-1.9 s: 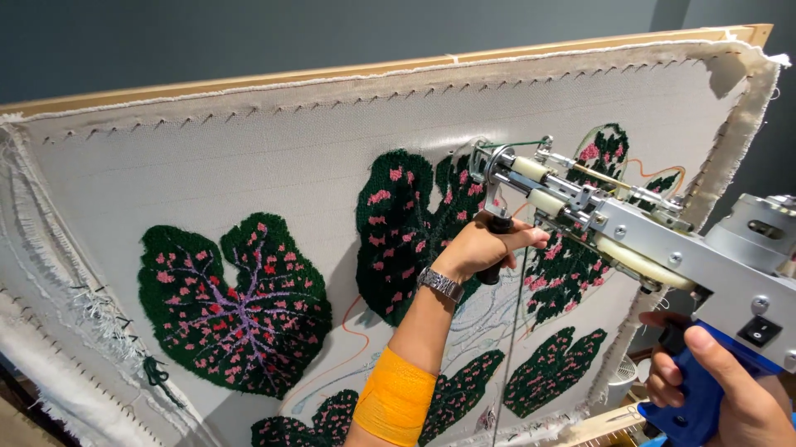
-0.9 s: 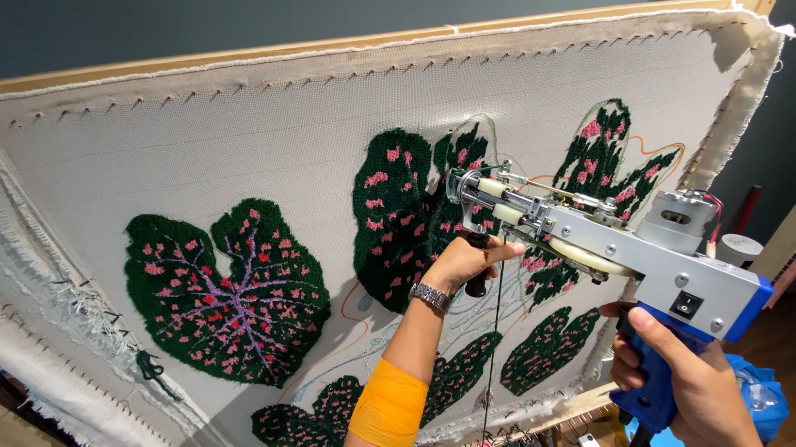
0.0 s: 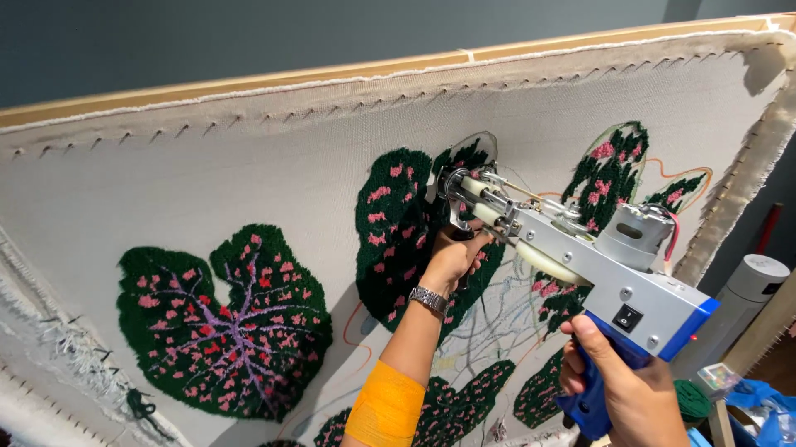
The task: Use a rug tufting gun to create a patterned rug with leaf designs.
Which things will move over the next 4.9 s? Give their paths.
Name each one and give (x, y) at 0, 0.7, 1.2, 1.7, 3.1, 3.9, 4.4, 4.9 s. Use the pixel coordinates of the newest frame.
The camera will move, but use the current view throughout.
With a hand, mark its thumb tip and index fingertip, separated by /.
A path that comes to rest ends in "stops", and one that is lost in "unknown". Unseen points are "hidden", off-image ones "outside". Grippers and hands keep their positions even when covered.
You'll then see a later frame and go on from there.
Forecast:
silver and blue tufting gun: (585, 263) (562, 269) (581, 260) (582, 253) (655, 249) (663, 287) (642, 280) (638, 272)
left hand: (492, 235)/(489, 228) (483, 224)/(482, 234) (486, 217)/(478, 222) (486, 213)/(482, 216) (529, 230)/(528, 233) (542, 277)/(542, 286) (529, 279)/(528, 288) (529, 282)/(520, 285)
right hand: (579, 322)/(569, 328) (551, 338)/(555, 324) (563, 321)/(571, 311) (569, 313)/(578, 306) (680, 325)/(642, 314) (701, 369)/(667, 361) (678, 359)/(650, 357) (670, 350)/(639, 347)

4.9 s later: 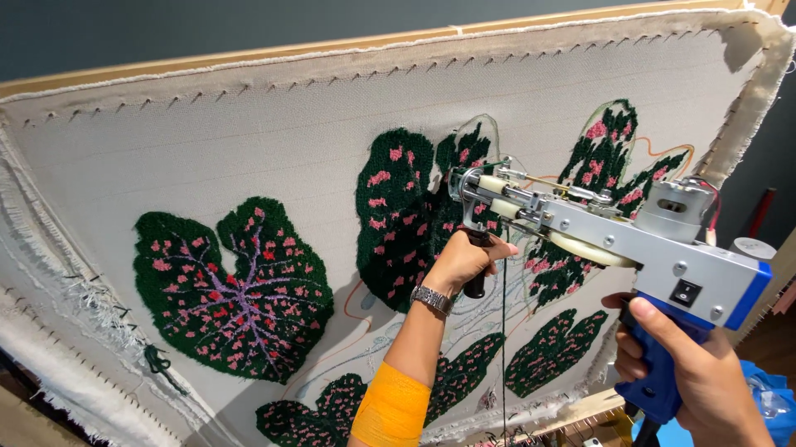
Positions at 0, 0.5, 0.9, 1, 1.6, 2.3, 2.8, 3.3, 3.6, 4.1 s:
silver and blue tufting gun: (616, 238) (563, 239) (566, 225) (567, 228) (637, 245) (626, 245) (617, 241) (545, 254) (555, 248) (546, 250)
left hand: (516, 250)/(508, 254) (485, 220)/(482, 230) (486, 206)/(487, 214) (487, 205)/(488, 215) (529, 228)/(524, 236) (523, 247)/(517, 248) (521, 239)/(513, 246) (480, 216)/(484, 226) (482, 212)/(474, 218) (479, 205)/(462, 207)
right hand: (638, 305)/(613, 306) (561, 291)/(547, 296) (558, 277)/(549, 284) (559, 278)/(550, 282) (654, 316)/(629, 306) (652, 315)/(625, 313) (638, 304)/(618, 307) (545, 307)/(563, 286) (551, 300)/(548, 292) (534, 298)/(539, 302)

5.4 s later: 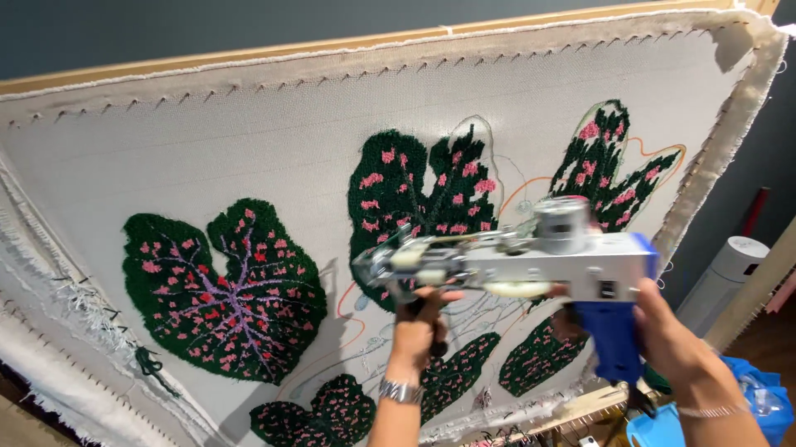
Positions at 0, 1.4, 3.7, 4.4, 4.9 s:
silver and blue tufting gun: (535, 267) (417, 347) (428, 374) (559, 360) (668, 412)
left hand: (434, 293)/(439, 297) (346, 378)/(349, 372) (355, 446)/(359, 432) (449, 376)/(444, 368) (545, 416)/(558, 407)
right hand: (650, 284)/(574, 276) (435, 179)/(442, 169) (474, 193)/(493, 138) (615, 393)/(590, 379) outside/(683, 427)

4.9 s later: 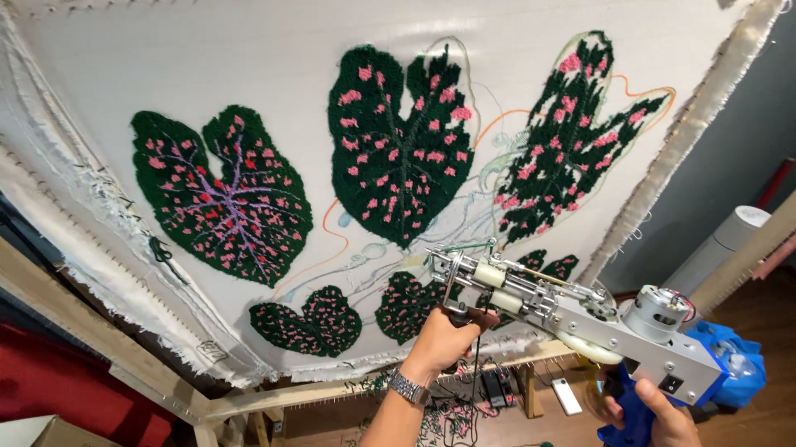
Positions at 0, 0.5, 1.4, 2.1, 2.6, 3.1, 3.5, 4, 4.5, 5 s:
silver and blue tufting gun: (597, 335) (638, 355) (612, 292) (370, 232) (367, 236) (386, 265) (440, 264) (511, 229) (593, 165) (579, 153)
dark green yarn strand: (475, 379) (475, 379) (475, 379) outside hidden hidden hidden hidden (381, 174) (381, 174)
left hand: (481, 325)/(495, 319) (510, 339)/(519, 334) (503, 279)/(507, 287) (332, 248)/(324, 252) (333, 254)/(329, 260) (350, 263)/(356, 265) (385, 259)/(380, 274) (437, 225)/(435, 228) (485, 153)/(487, 149) (480, 146)/(483, 145)
right hand: (641, 385)/(618, 357) (691, 412)/(655, 383) (680, 371)/(628, 328) outside unknown

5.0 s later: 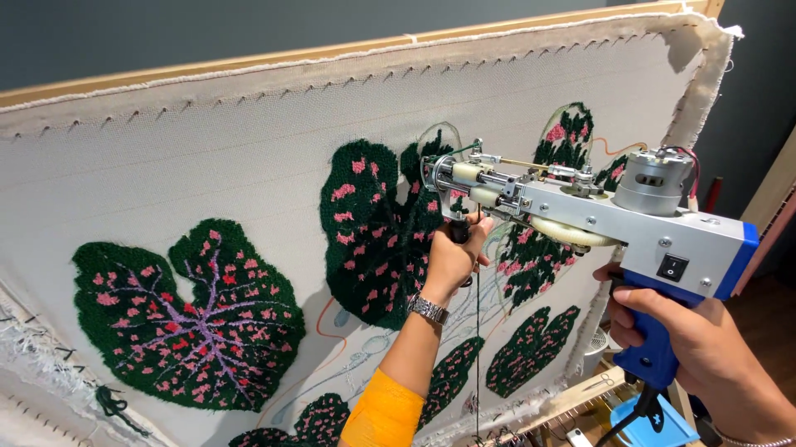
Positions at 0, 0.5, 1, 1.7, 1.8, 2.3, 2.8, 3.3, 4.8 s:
silver and blue tufting gun: (597, 221) (542, 231) (536, 228) (553, 214) (567, 216) (623, 223) (614, 233) (602, 231) (529, 226)
left hand: (489, 223)/(488, 219) (459, 204)/(460, 220) (457, 194)/(458, 211) (454, 187)/(457, 194) (459, 195)/(462, 194) (501, 220)/(504, 227) (507, 237)/(504, 244) (497, 242)/(492, 250) (450, 192)/(447, 201)
right hand: (618, 292)/(602, 280) (548, 294)/(537, 278) (540, 294)/(534, 286) (551, 281)/(546, 270) (569, 286)/(560, 272) (647, 314)/(624, 292) (649, 321)/(622, 300) (625, 310)/(605, 295) (533, 296)/(531, 284)

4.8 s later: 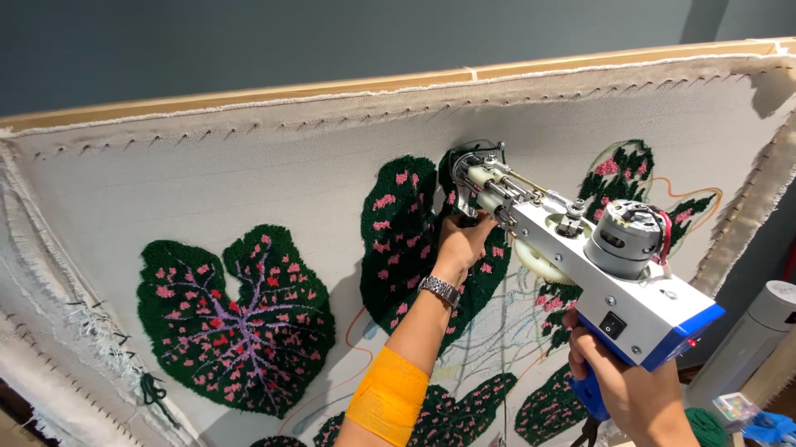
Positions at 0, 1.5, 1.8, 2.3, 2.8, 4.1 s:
silver and blue tufting gun: (578, 261) (678, 275) (701, 291) (709, 293) (667, 268) (603, 243)
left hand: (496, 215)/(491, 223) (543, 272)/(534, 275) (497, 230)/(489, 226) (454, 189)/(452, 188) (536, 258)/(534, 240) (505, 210)/(505, 212)
right hand: (577, 337)/(576, 324) (710, 382)/(675, 347) (724, 403)/(682, 366) (744, 414)/(703, 369) (703, 377)/(671, 341) (602, 320)/(595, 310)

